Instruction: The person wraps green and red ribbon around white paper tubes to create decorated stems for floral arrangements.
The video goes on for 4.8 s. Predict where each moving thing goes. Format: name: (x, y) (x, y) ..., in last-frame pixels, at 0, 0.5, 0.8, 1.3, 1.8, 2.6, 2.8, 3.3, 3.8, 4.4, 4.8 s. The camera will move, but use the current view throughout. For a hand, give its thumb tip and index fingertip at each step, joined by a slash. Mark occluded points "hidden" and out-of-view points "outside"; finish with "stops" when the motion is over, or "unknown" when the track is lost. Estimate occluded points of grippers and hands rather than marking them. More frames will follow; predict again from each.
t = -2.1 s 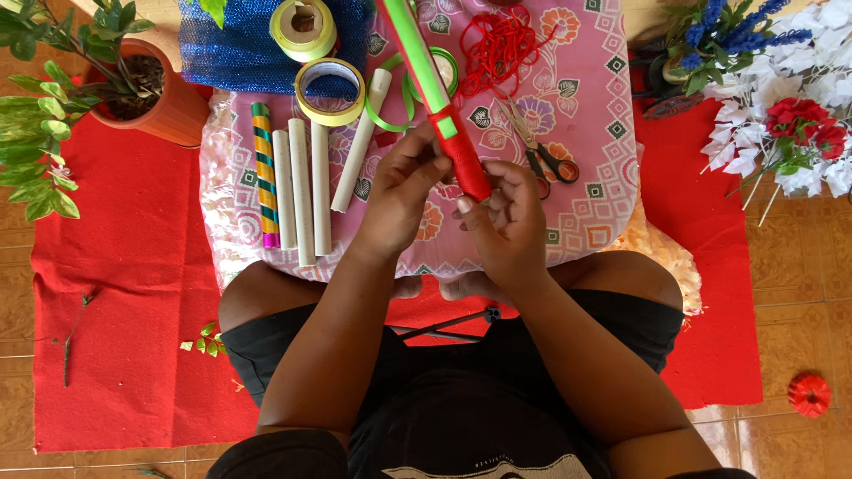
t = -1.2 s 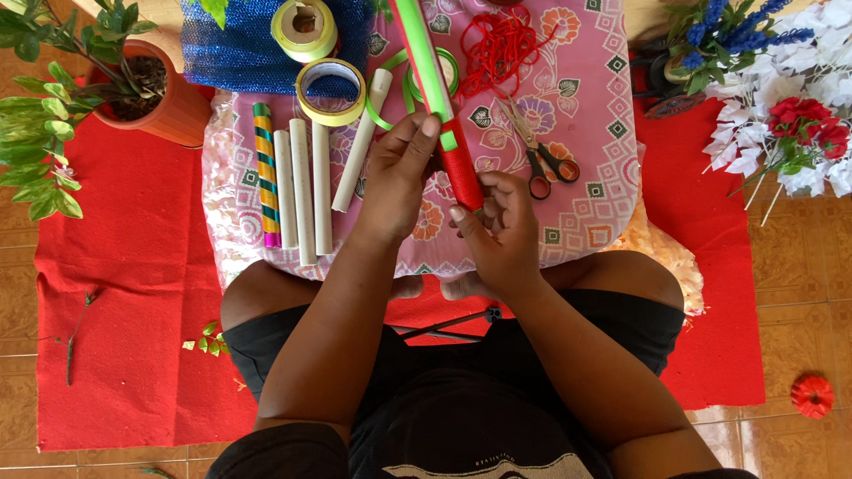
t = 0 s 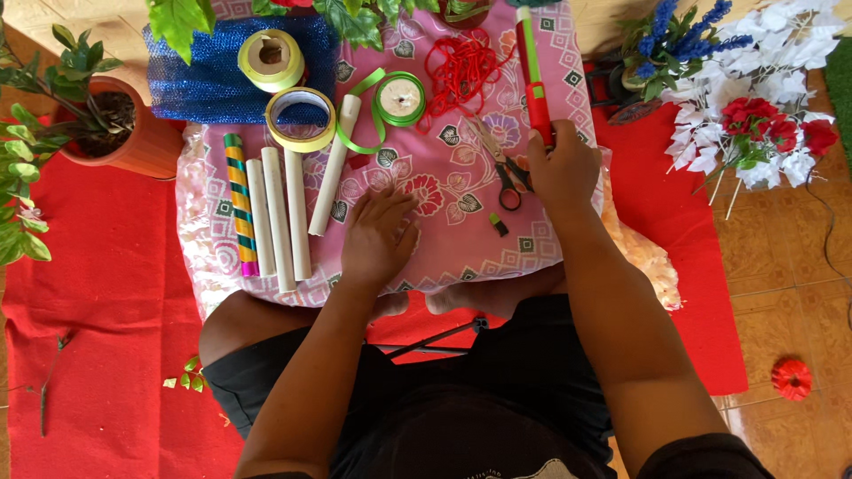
red and green ribbon-wrapped tube: (532, 77) (520, 81) (520, 84) stops
short white paper tube: (261, 217) (261, 217) (261, 217) (261, 217) (261, 217) (261, 217) (261, 217) (264, 216) (308, 213) (359, 211) (387, 209)
white paper tube: (278, 220) (278, 220) (278, 220) (278, 220) (278, 220) (278, 220) (278, 220) (281, 218) (297, 214) (341, 195) (366, 201)
white paper tube: (297, 212) (297, 212) (297, 212) (297, 212) (297, 212) (297, 212) (297, 212) (296, 210) (304, 209) (372, 199) (393, 181)
white paper tube: (334, 165) (334, 165) (334, 165) (334, 165) (339, 163) (447, 177) (445, 177) (455, 187) (449, 191) (452, 194) (460, 186)
left hand: (417, 224)/(418, 203) (414, 224)/(417, 207) (414, 222)/(417, 209) (411, 220)/(405, 194) (339, 191)/(336, 161) (313, 215)/(280, 189) (320, 212)/(281, 182) (312, 210)/(270, 172) (318, 212)/(271, 164) (370, 199)/(366, 183) (382, 173)/(399, 164)
right hand: (534, 134)/(550, 131) (520, 137)/(540, 127) (516, 141)/(541, 129) (418, 219)/(413, 189) (418, 222)/(411, 192) (453, 182)/(433, 177) (447, 178)/(423, 174) (446, 188)/(438, 181) (432, 194)/(437, 153) (442, 196)/(435, 172) (454, 188)/(453, 156)

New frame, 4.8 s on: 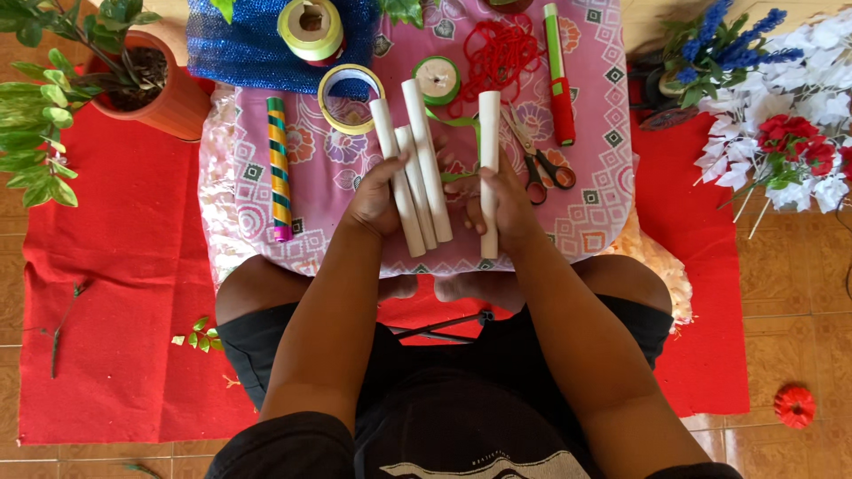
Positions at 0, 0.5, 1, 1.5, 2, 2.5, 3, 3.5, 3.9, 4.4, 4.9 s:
short white paper tube: (417, 188) (423, 191) (421, 192) (420, 148) (433, 157) (436, 153) (428, 167) (435, 186) (435, 187) (425, 189) (426, 187)
white paper tube: (397, 177) (405, 179) (403, 181) (395, 129) (411, 153) (418, 155) (417, 175) (424, 153) (419, 176) (414, 175) (409, 182)
white paper tube: (427, 160) (436, 163) (435, 165) (443, 119) (461, 150) (460, 151) (453, 150) (451, 164) (446, 180) stops
white paper tube: (489, 174) (496, 173) (497, 173) (487, 124) (488, 140) (485, 142) (480, 147) (468, 153) (457, 172) stops
left hand: (417, 149)/(434, 143) (337, 131)/(436, 132) (346, 130)/(441, 134) (445, 152)/(438, 130) (460, 165)/(458, 130) (459, 171)/(454, 137) (449, 183)/(447, 146) (455, 198)/(450, 183) (436, 171)/(432, 167) (427, 164)/(427, 187) (423, 190)/(394, 153)
right hand: (484, 174)/(484, 143) (526, 155)/(483, 143) (512, 165)/(469, 150) (474, 154)/(475, 123) (455, 164)/(456, 142) (452, 172)/(457, 144) (448, 180)/(450, 155) (453, 181)/(453, 177) (443, 185)/(447, 175) (435, 184)/(442, 170) (437, 187)/(453, 171)

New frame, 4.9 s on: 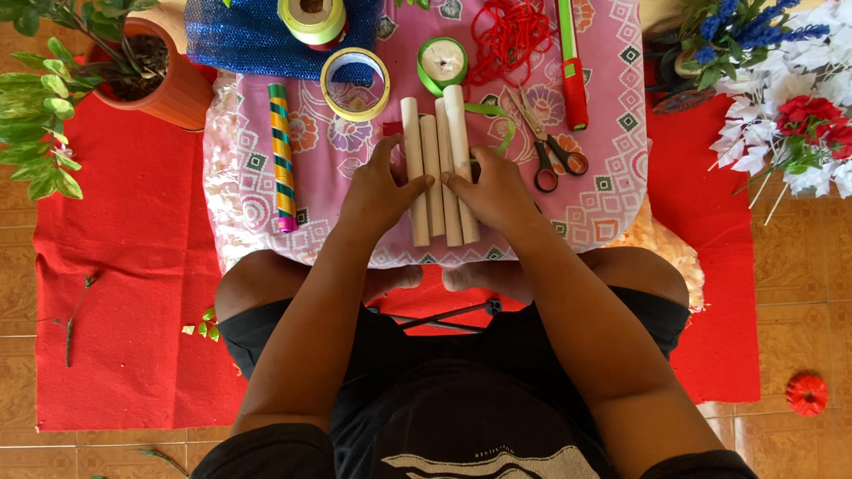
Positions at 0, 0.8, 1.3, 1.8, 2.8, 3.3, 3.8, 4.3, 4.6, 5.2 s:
red and green ribbon-wrapped tube: (571, 59) (568, 45) (572, 35) (484, 153) (479, 173) (479, 170) (478, 173) (479, 177) (470, 172) (470, 172)
short white paper tube: (433, 176) (434, 177) (434, 177) (434, 177) (434, 177) (434, 177) (434, 177) (434, 187) (422, 175) (475, 129)
left hand: (430, 180)/(399, 141) (436, 179)/(423, 132) (437, 178)/(425, 130) (439, 177)/(427, 133) (452, 250)/(464, 193) (456, 247)/(464, 192) (455, 247)/(461, 194) (460, 251)/(454, 214) (434, 205)/(431, 183) (470, 211)/(468, 180)
right hand: (444, 176)/(460, 159) (563, 87)/(589, 59) (565, 84)/(580, 73) (480, 189)/(498, 147) (475, 249)/(470, 177) (469, 243)/(473, 179) (469, 240)/(474, 181) (466, 242)/(475, 180) (481, 216)/(495, 159) (489, 167)/(469, 156)

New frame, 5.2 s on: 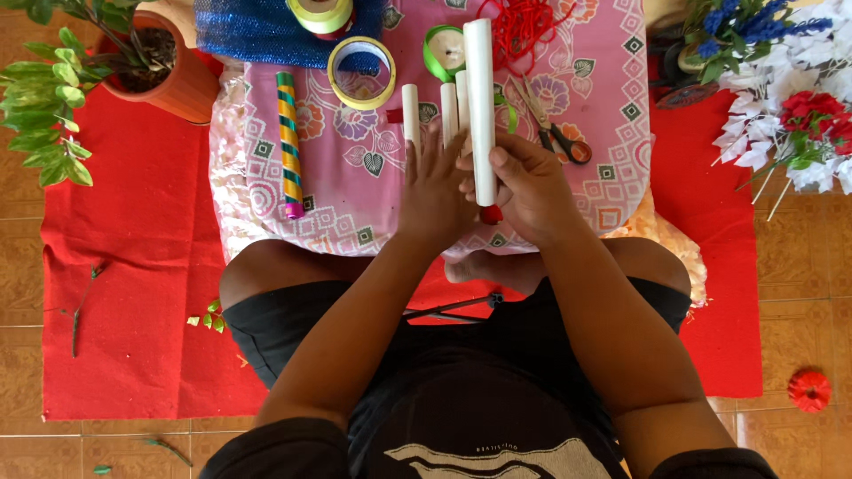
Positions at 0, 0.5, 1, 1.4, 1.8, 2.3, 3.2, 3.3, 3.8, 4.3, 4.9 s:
red and green ribbon-wrapped tube: (487, 149) (487, 149) (487, 149) (487, 149) (487, 149) (487, 149) (487, 149) (487, 149) (487, 149) (487, 149) (475, 132)
short white paper tube: (481, 113) (486, 115) (481, 125) (485, 128) (489, 131) (486, 128) (488, 126) (488, 127) (479, 131) (474, 129) (464, 136)
white paper tube: (414, 157) (403, 157) (403, 158) (393, 157) (400, 174) (377, 162) (313, 150) (311, 150) (310, 151) (303, 152) (302, 152)
white paper tube: (451, 156) (434, 155) (418, 155) (406, 153) (410, 154) (387, 146) (327, 137) (324, 138) (321, 139) stops
white paper tube: (467, 146) (455, 147) (441, 147) (422, 148) (424, 151) (401, 128) (338, 114) (334, 114) (333, 124) (329, 128) (332, 133)
left hand: (475, 198)/(473, 167) (445, 188)/(457, 148) (453, 182)/(448, 142) (426, 193)/(404, 131) (426, 196)/(389, 119) (407, 185)/(356, 110) (353, 156)/(315, 98) (350, 156)/(317, 99) (355, 154)/(314, 106) (344, 158)/(320, 103) (464, 140)/(477, 138)
right hand: (494, 150)/(475, 140) (501, 151)/(480, 139) (494, 160)/(475, 145) (499, 163)/(482, 149) (502, 166)/(484, 153) (500, 164)/(481, 149) (503, 163)/(480, 146) (503, 165)/(481, 149) (493, 166)/(475, 152) (491, 163)/(469, 150) (471, 166)/(454, 156)

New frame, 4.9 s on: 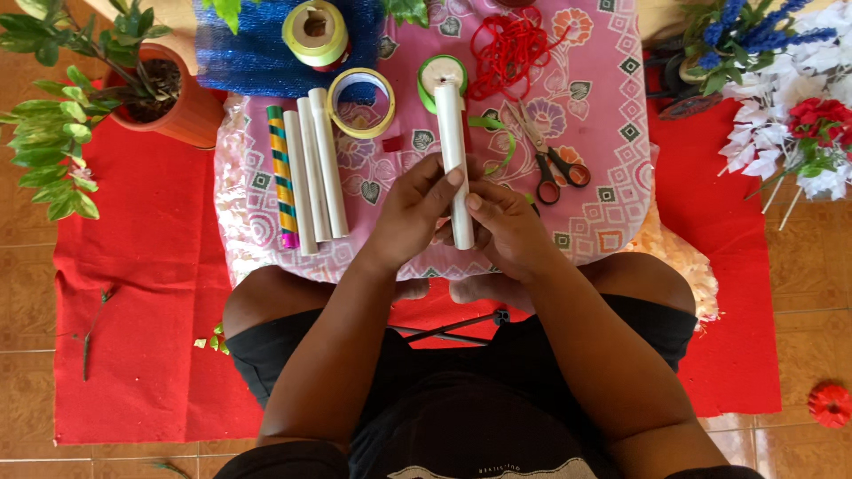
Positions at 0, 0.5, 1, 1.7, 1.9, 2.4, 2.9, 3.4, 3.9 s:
red and green ribbon-wrapped tube: (462, 161) (461, 153) (567, 71) stops
short white paper tube: (455, 166) (416, 137) (413, 138) (413, 136) (430, 132) (431, 132) (429, 142) (431, 137) (429, 134)
left hand: (456, 171)/(469, 168) (416, 139)/(431, 134) (400, 133)/(432, 128) (404, 136)/(427, 134) (439, 147)/(442, 140) (440, 156)/(441, 140) (441, 158)/(438, 149) stops
right hand: (464, 195)/(447, 185) (456, 200)/(483, 191) (567, 104)/(584, 98) (441, 165)/(440, 125) (441, 178)/(438, 145) (461, 151)/(454, 146) outside outside outside

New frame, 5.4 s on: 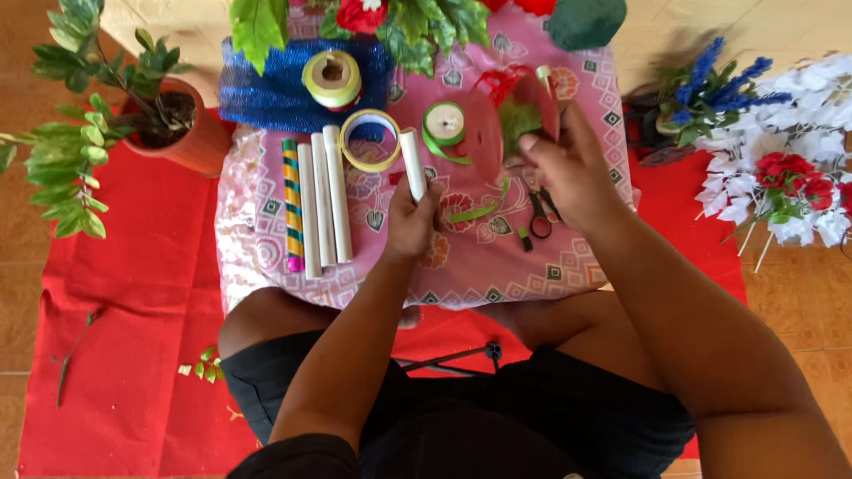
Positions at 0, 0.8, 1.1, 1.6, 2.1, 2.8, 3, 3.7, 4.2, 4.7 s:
short white paper tube: (415, 173) (440, 162) (443, 154) (459, 168) (408, 136) (264, 93) (268, 96) (384, 124) (444, 144) (412, 146)
reddish spool of sheer green ribbon: (514, 122) (536, 113) (531, 112) (529, 108) (524, 106) (516, 127) (522, 131) (502, 148) (515, 147) (515, 147)
left hand: (438, 184)/(437, 184) (487, 164)/(458, 169) (491, 158)/(465, 163) (504, 172)/(479, 172) (470, 151)/(445, 153) (324, 92)/(299, 94) (332, 101)/(304, 105) (432, 149)/(413, 138) (474, 183)/(465, 171) (448, 174)/(439, 162)
right hand: (525, 138)/(535, 117) (546, 117)/(553, 113) (541, 120)/(552, 115) (526, 129)/(552, 119) (520, 134)/(554, 123) (543, 122)/(513, 123) (539, 122)/(541, 127) (490, 188)/(513, 144) (513, 191)/(499, 184) (527, 159)/(519, 168)

